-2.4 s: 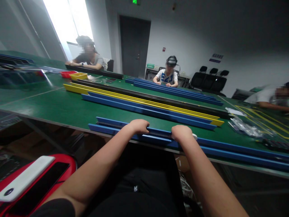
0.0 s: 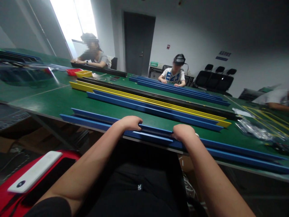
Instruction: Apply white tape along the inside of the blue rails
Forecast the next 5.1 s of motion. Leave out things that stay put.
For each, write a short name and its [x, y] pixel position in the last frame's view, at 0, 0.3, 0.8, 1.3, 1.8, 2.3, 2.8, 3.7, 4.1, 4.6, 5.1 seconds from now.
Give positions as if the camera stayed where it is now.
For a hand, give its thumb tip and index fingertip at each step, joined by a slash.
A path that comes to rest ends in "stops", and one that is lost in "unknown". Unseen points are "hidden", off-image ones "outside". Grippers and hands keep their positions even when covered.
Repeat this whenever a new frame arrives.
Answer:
long blue channel rail: [174, 139] [173, 139] [173, 140] [171, 140] [156, 136] [155, 136] [154, 135] [143, 131] [121, 125] stops
left hand: [140, 129]/[140, 127] [149, 131]/[148, 129] [168, 136]/[165, 133] [167, 135]/[165, 133] [146, 129]/[145, 127] [144, 129]/[143, 127] [164, 135]/[163, 132] [162, 133]/[160, 131] [142, 127]/[143, 126] [145, 128]/[144, 126] [161, 132]/[160, 130]
right hand: [171, 136]/[175, 134] [172, 136]/[175, 134] [174, 134]/[175, 134] [174, 135]/[175, 136] [175, 135]/[177, 131] [180, 136]/[178, 134] [180, 135]/[179, 134] [166, 134]/[170, 133] [171, 132]/[174, 128] [173, 134]/[175, 132] [173, 133]/[175, 133]

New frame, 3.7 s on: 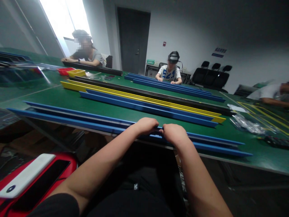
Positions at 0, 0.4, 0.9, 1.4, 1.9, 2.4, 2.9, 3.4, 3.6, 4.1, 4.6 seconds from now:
long blue channel rail: [138, 130] [115, 124] [115, 125] [115, 125] [115, 125] [114, 124] [94, 121] [91, 120] [92, 121] [92, 122] [84, 119]
white tape roll: hidden hidden [190, 132] [190, 133] [191, 134] hidden hidden hidden hidden [196, 135] hidden
left hand: [157, 130]/[155, 129] [137, 126]/[138, 124] [140, 127]/[140, 125] [156, 130]/[155, 127] [159, 130]/[160, 129] [160, 130]/[159, 130] [140, 126]/[140, 125] [143, 127]/[143, 125] [154, 129]/[154, 127] [171, 132]/[168, 130] [157, 130]/[156, 129]
right hand: [161, 131]/[165, 131] [166, 130]/[170, 125] [168, 131]/[171, 130] [168, 130]/[171, 130] [168, 131]/[171, 131] [168, 131]/[171, 131] [175, 131]/[179, 130] [174, 132]/[176, 131] [173, 132]/[176, 131] [176, 130]/[176, 131] [167, 129]/[167, 129]

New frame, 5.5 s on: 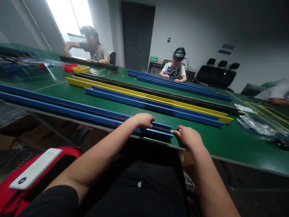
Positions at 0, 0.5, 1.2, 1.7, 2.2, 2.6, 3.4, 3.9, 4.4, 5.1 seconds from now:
long blue channel rail: [77, 112] [79, 114] [78, 113] [77, 114] [76, 114] [77, 112] [66, 110] [66, 109] [95, 115] [145, 126]
white tape roll: hidden [182, 130] [189, 135] [188, 135] [187, 134] [182, 128] [155, 115] stops
left hand: [151, 126]/[152, 124] [170, 131]/[168, 128] [172, 132]/[168, 129] [171, 131]/[168, 129] [175, 132]/[172, 128] [168, 131]/[163, 124] [157, 134]/[152, 123] [154, 132]/[151, 124] [149, 133]/[145, 120] [153, 132]/[151, 118]
right hand: [174, 131]/[178, 132] [175, 131]/[176, 130] [173, 132]/[171, 132] [179, 133]/[178, 121] [178, 131]/[180, 125] [181, 129]/[180, 124] [158, 120]/[156, 120] [154, 122]/[155, 125] [190, 127]/[190, 133] [184, 124]/[183, 130]

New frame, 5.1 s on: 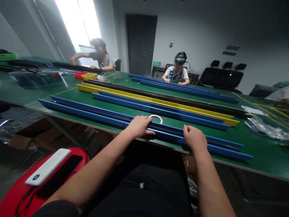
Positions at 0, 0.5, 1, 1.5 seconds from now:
long blue channel rail: [147, 128] [170, 134] [184, 137] [194, 141]
left hand: [154, 134]/[153, 120] [166, 136]/[160, 125] [152, 132]/[149, 120] [159, 135]/[153, 123]
right hand: [185, 126]/[185, 133] [172, 125]/[174, 129] [191, 126]/[191, 132] [169, 127]/[172, 130]

